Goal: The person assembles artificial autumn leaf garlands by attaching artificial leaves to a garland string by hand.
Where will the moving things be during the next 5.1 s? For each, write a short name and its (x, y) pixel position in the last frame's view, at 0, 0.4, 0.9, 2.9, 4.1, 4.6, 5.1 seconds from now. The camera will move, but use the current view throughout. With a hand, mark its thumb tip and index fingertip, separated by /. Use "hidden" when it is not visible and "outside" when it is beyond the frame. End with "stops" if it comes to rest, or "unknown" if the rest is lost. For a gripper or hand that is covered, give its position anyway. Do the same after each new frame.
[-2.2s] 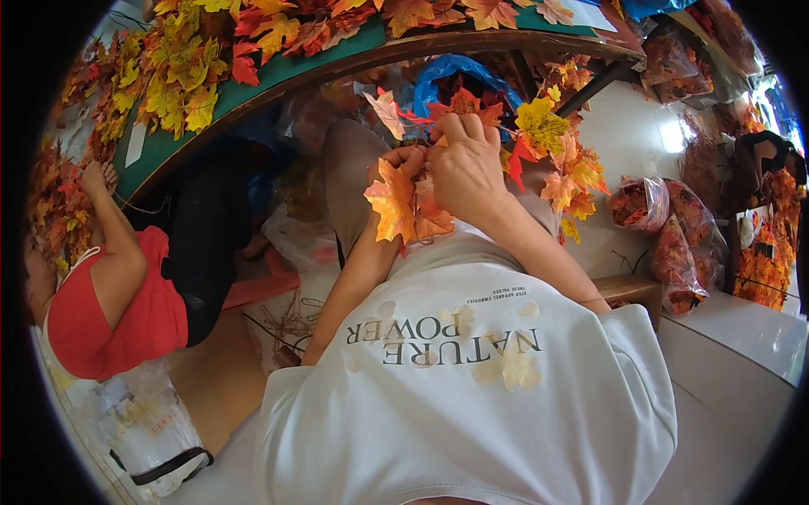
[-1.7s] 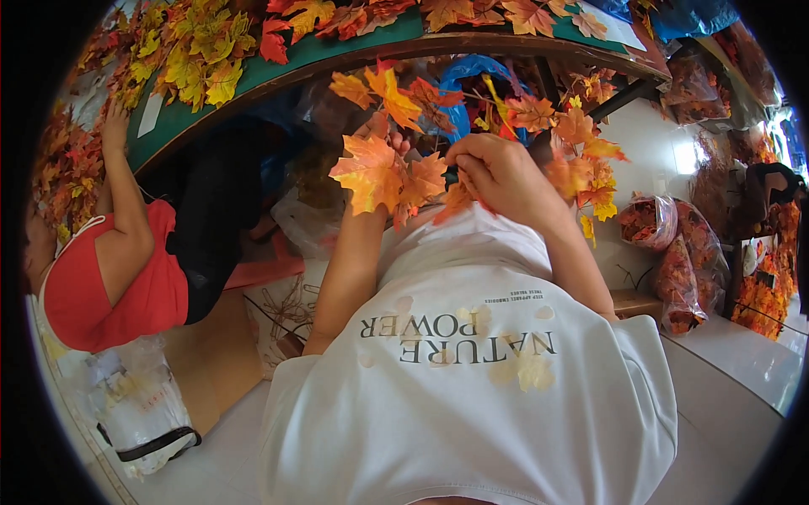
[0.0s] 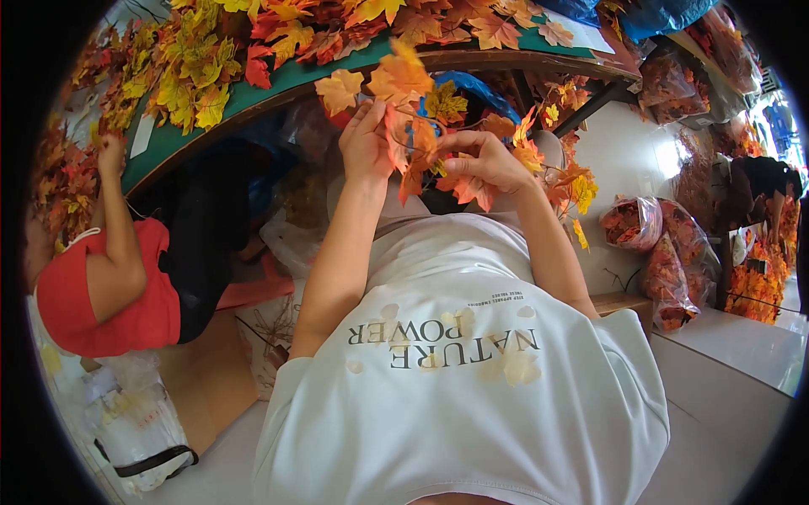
autumn leaf garland: (430, 139) (421, 130) (436, 123) (434, 141) (380, 141) (318, 153) (366, 134)
dark-veined orange leaf sprig: hidden hidden hidden (534, 29) (542, 13) (551, 20) (564, 30)
left hand: (385, 101)/(381, 99) (387, 106)/(373, 103) (423, 125)/(400, 98) (427, 166)/(425, 129) (351, 149)/(355, 122) (265, 161)/(282, 135) (358, 139)/(347, 126)
right hand: (448, 168)/(435, 149) (453, 156)/(450, 158) (490, 108)/(483, 112) (530, 51)/(523, 42) (555, 4)/(550, 5) outside (553, 38)/(542, 31)

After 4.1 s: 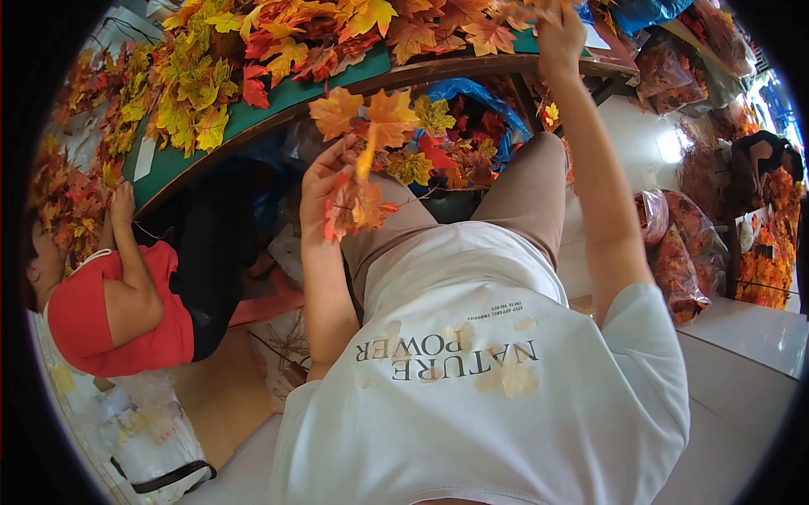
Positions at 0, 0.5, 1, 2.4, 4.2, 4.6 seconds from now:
autumn leaf garland: (379, 158) (319, 173) (366, 152) (388, 147) (358, 154) (358, 156)
dark-veined orange leaf sprig: (528, 13) (538, 20) (552, 30) (475, 118) (484, 74) (430, 136)
left hand: (351, 168)/(353, 140) (268, 185)/(283, 158) (357, 158)/(346, 145) (412, 166)/(377, 138) (404, 169)/(380, 166) (412, 172)/(390, 176)
right hand: (540, 2)/(536, 4) outside (542, 39)/(530, 33) (458, 139)/(460, 132) (487, 89)/(493, 69) (429, 150)/(429, 143)

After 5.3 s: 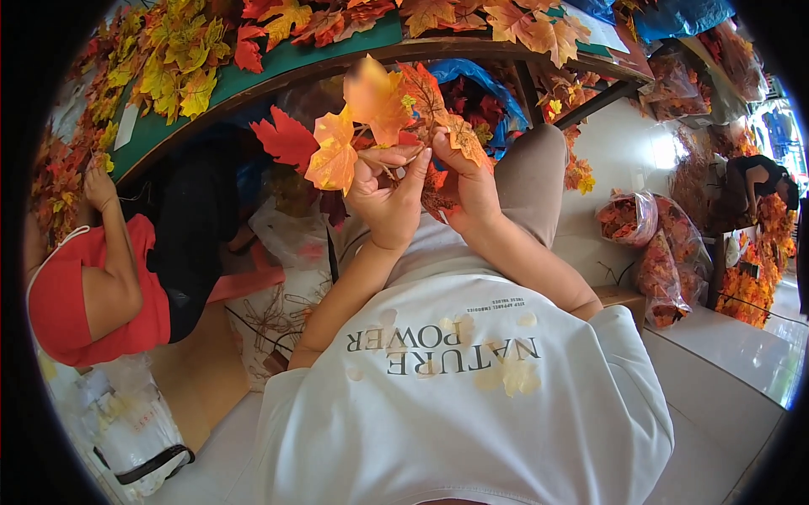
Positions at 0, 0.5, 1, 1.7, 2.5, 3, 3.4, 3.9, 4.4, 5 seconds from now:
autumn leaf garland: (360, 133) (364, 127) (362, 127) (369, 133) (371, 145) (408, 123) (404, 117) (391, 118) (409, 128) (426, 145)
dark-veined orange leaf sprig: (445, 120) (443, 126) (444, 127) (452, 129) (453, 124) (463, 87) (437, 88) (423, 109) (420, 103) (443, 175)
left hand: (425, 154)/(400, 156) (418, 146)/(405, 143) (414, 144)/(407, 137) (417, 145)/(410, 142) (424, 144)/(425, 137) (411, 138)/(448, 137) (402, 133)/(434, 139) (393, 155)/(386, 151) (409, 150)/(410, 151) (409, 164)/(411, 158)
right hand: (441, 133)/(437, 127) (438, 140)/(439, 130) (431, 140)/(438, 127) (436, 145)/(444, 129) (452, 138)/(444, 131) (471, 95)/(450, 86) (429, 142)/(429, 111) (414, 163)/(425, 129) (421, 163)/(429, 126) outside

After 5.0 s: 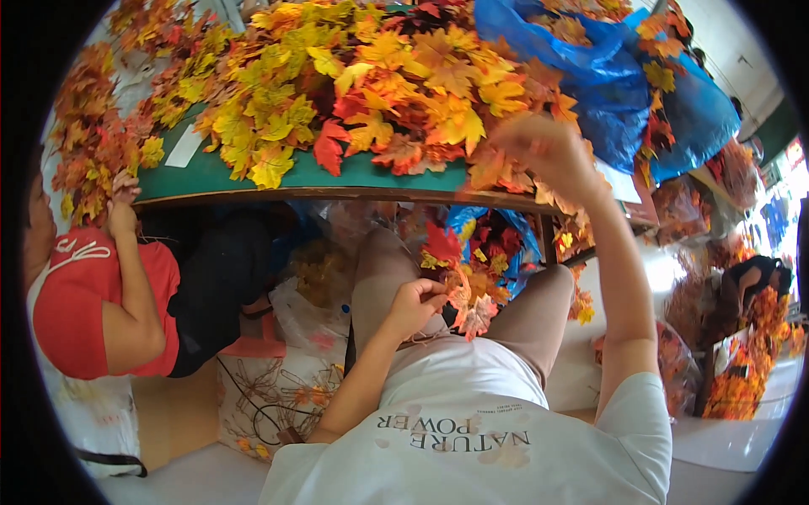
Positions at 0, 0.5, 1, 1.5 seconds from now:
autumn leaf garland: (461, 280) (461, 278) (450, 262) (445, 248)
dark-veined orange leaf sprig: (470, 309) (472, 308) (469, 263) (442, 244)
yellow-orange maple leaf sprig: (373, 61) (362, 61) (427, 148) (490, 249)
left hand: (444, 295)/(446, 290) (444, 296)/(445, 292) (424, 272)/(426, 268) (446, 278)/(435, 261)
right hand: (509, 148)/(500, 138) (395, 70)/(396, 60) (455, 73)/(461, 70) (474, 266)/(468, 261)

